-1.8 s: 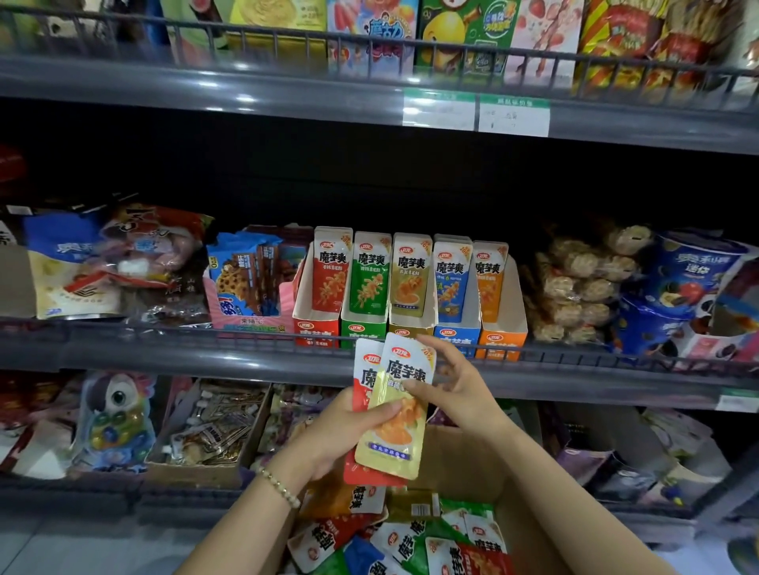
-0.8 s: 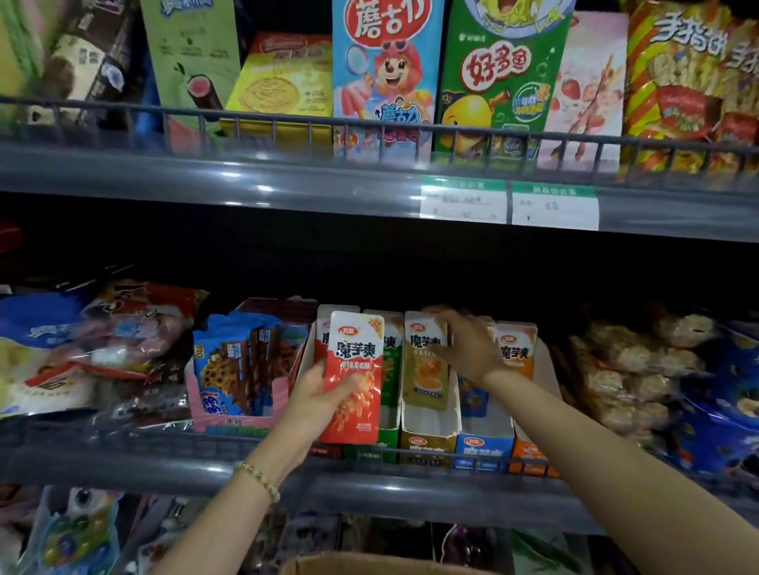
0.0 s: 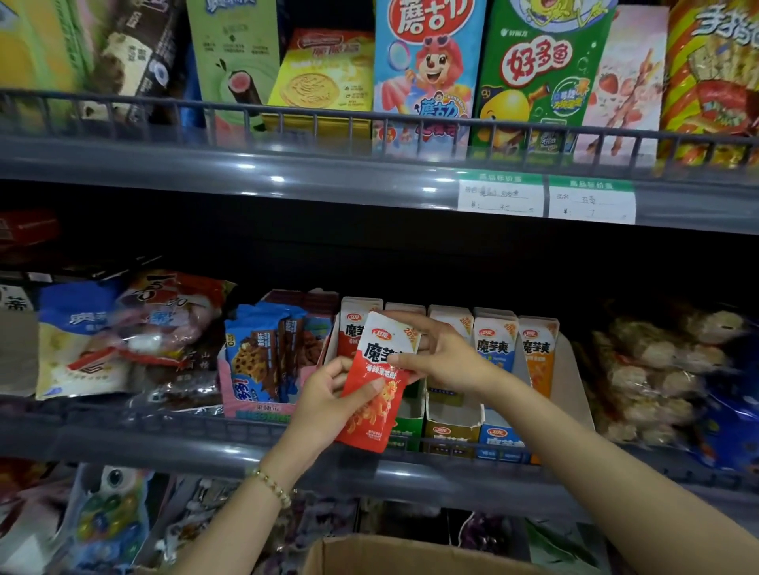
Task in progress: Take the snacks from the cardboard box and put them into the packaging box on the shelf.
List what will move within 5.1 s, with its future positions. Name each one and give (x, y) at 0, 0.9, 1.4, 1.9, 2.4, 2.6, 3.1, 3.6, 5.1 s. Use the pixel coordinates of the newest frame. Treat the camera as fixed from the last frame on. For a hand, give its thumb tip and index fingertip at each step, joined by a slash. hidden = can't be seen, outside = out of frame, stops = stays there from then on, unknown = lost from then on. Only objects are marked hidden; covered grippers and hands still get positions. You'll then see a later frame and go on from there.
red konjac snack packet: (378, 382) (356, 347) stops
pair of green konjac snack packets: hidden hidden hidden outside outside outside outside outside (433, 515)
left hand: (384, 380)/(374, 370) (346, 409)/(338, 412) (357, 412)/(354, 404) outside/(403, 568) outside outside outside outside (440, 531)/(433, 477)
right hand: (390, 357)/(383, 315) (362, 325)/(357, 299) (380, 350)/(379, 315) outside/(444, 547) outside outside outside outside (432, 473)/(439, 409)

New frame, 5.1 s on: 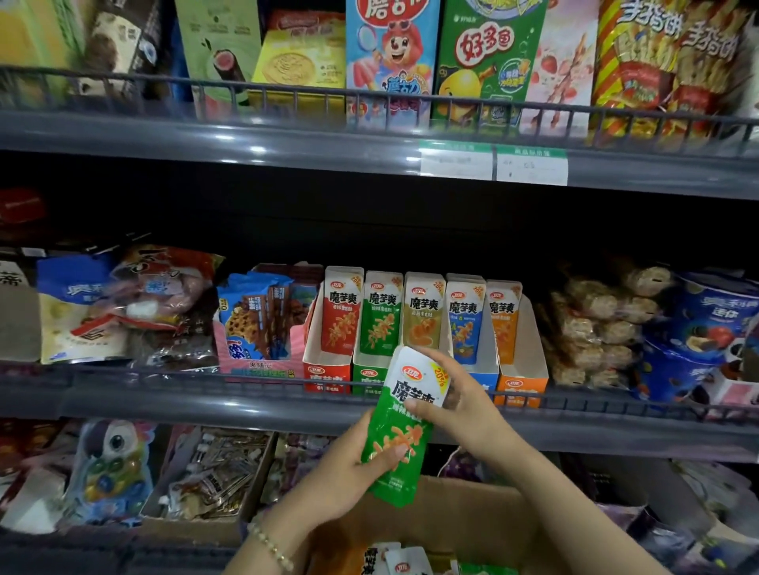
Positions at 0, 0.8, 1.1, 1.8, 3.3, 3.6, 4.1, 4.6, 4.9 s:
pair of green konjac snack packets: (402, 426) (390, 291) (381, 315) (379, 315) (380, 323) stops
red konjac snack packet: hidden hidden hidden hidden outside outside (425, 574) (385, 495) (366, 404)
green konjac snack packet: hidden hidden hidden hidden outside outside (380, 552) (337, 484) (301, 424)
left hand: (410, 444)/(406, 407) (374, 366)/(364, 366) (373, 366)/(355, 372) (377, 367)/(361, 370) outside outside/(401, 561) (411, 569)/(403, 545) (369, 505)/(357, 477) (316, 421)/(313, 407)
right hand: (404, 402)/(410, 351) (396, 278)/(411, 239) (381, 311)/(381, 272) (385, 303)/(385, 270) outside outside (425, 533)/(421, 520) (397, 473)/(402, 426) (377, 397)/(390, 347)

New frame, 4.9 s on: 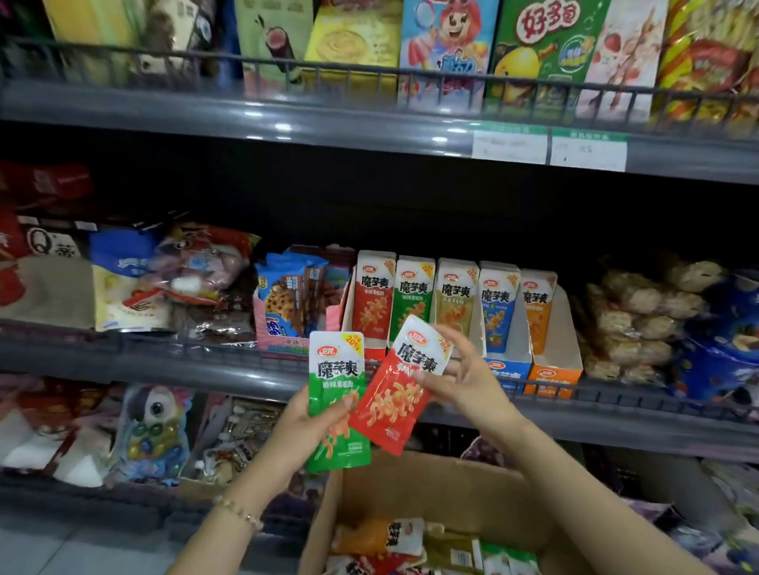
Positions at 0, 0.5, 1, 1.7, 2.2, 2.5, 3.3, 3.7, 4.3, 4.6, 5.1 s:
red konjac snack packet: (401, 384) (384, 274) (376, 287) (371, 294) stops
green konjac snack packet: (338, 400) (305, 320) (309, 314) (385, 306) (437, 278) (419, 289) (414, 302) stops
left hand: (354, 397)/(350, 384) (318, 318)/(314, 311) (321, 311)/(317, 302) (398, 301)/(387, 288) (407, 325)/(396, 303) (414, 346)/(402, 318) (421, 351)/(409, 323) (433, 493)/(422, 458) outside outside (473, 554)/(472, 544)
right hand: (414, 378)/(426, 330) (388, 268)/(404, 237) (380, 269)/(386, 236) (393, 285)/(395, 246) (461, 261)/(470, 240) (435, 265)/(435, 241) (450, 320)/(451, 291) (471, 485)/(458, 448) outside outside (476, 501)/(469, 501)

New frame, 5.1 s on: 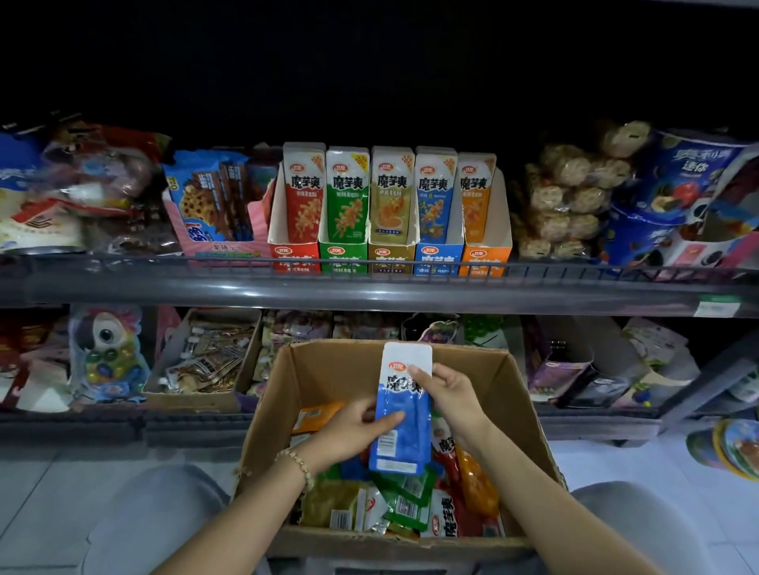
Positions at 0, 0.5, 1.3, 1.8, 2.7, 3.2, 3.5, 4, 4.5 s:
pair of blue konjac snack packets: (402, 409) (365, 352) (374, 299) (461, 208) (438, 193) stops
pair of green konjac snack packets: (407, 496) (407, 496) (407, 496) (407, 496) (407, 496) (407, 496) (407, 496) (407, 496) (399, 477)
left hand: (405, 411)/(407, 405) (385, 362)/(365, 323) (387, 321)/(383, 301) (459, 232)/(445, 229) (433, 249)/(424, 253) (433, 244)/(431, 238) (401, 266)/(399, 236) (364, 402)/(354, 376) (376, 454)/(363, 434)
right hand: (409, 371)/(405, 372) (387, 346)/(388, 332) (398, 300)/(402, 256) (458, 234)/(461, 185) (437, 197)/(433, 158) (438, 185)/(439, 150) (428, 239)/(422, 201) (405, 393)/(398, 364) (398, 461)/(404, 444)

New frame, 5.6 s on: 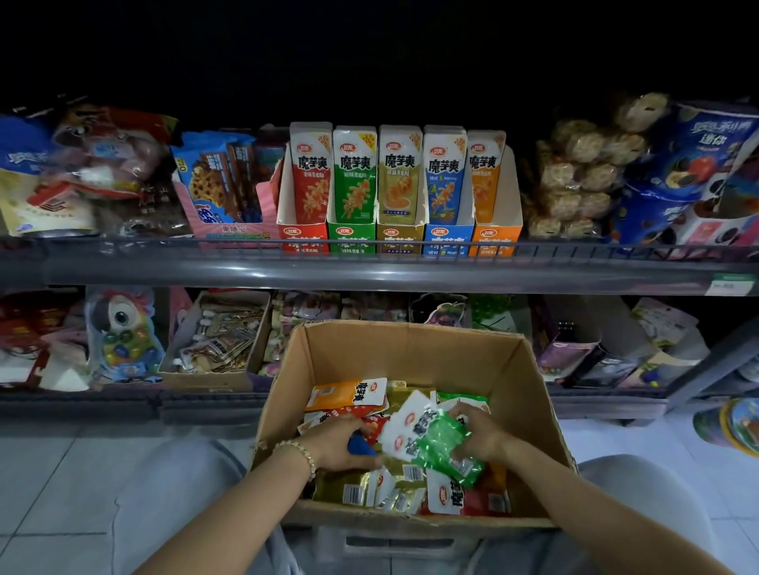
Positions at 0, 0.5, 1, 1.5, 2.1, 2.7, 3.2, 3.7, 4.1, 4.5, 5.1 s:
pair of green konjac snack packets: (432, 440) (397, 358) (360, 379) (379, 331) (360, 286) (382, 151) (352, 169) stops
left hand: (386, 460)/(374, 428) (398, 342)/(381, 344) (380, 360)/(383, 362) (379, 338)/(372, 328) (363, 304)/(362, 263) (341, 220)/(340, 198) (347, 225)/(331, 229) (347, 225)/(332, 228) (350, 237)/(338, 210) (377, 369)/(370, 344) (371, 481)/(374, 445)
right hand: (448, 458)/(442, 421) (408, 375)/(402, 359) (396, 344)/(400, 310) (396, 317)/(405, 272) (370, 273)/(372, 225) (399, 157)/(421, 103) (361, 157)/(355, 105) (361, 174)/(352, 122) (373, 192)/(376, 148) (412, 364)/(409, 324) (403, 451)/(401, 446)

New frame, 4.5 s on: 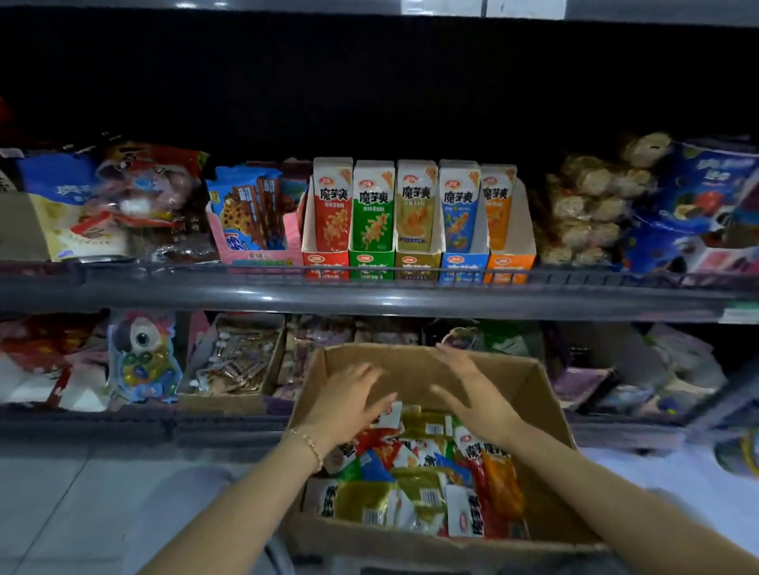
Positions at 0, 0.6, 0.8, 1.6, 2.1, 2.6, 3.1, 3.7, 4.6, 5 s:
blue konjac snack packet: (376, 466) (380, 478) (375, 469) (400, 378) (392, 351) (433, 308) (448, 243) (477, 198) (457, 209) (463, 224)
yellow konjac snack packet: (420, 488) (420, 488) (417, 495) (403, 367) (358, 357) (391, 302) (416, 251) (420, 226) (425, 215) (425, 180)
left hand: (396, 393)/(388, 368) (389, 508)/(391, 470) (396, 495)/(382, 473) (398, 347)/(409, 355) (382, 339)/(374, 326) (422, 276)/(418, 273) (443, 262)/(443, 238) (434, 217)/(428, 213) (414, 210)/(411, 208) (408, 185)/(399, 185)
right hand: (431, 388)/(427, 348) (420, 478)/(418, 472) (423, 467)/(419, 470) (397, 387)/(399, 358) (402, 373)/(407, 362) (431, 305)/(437, 244) (462, 232)/(459, 207) (495, 197)/(512, 167) (463, 195)/(470, 165) (439, 194)/(448, 179)

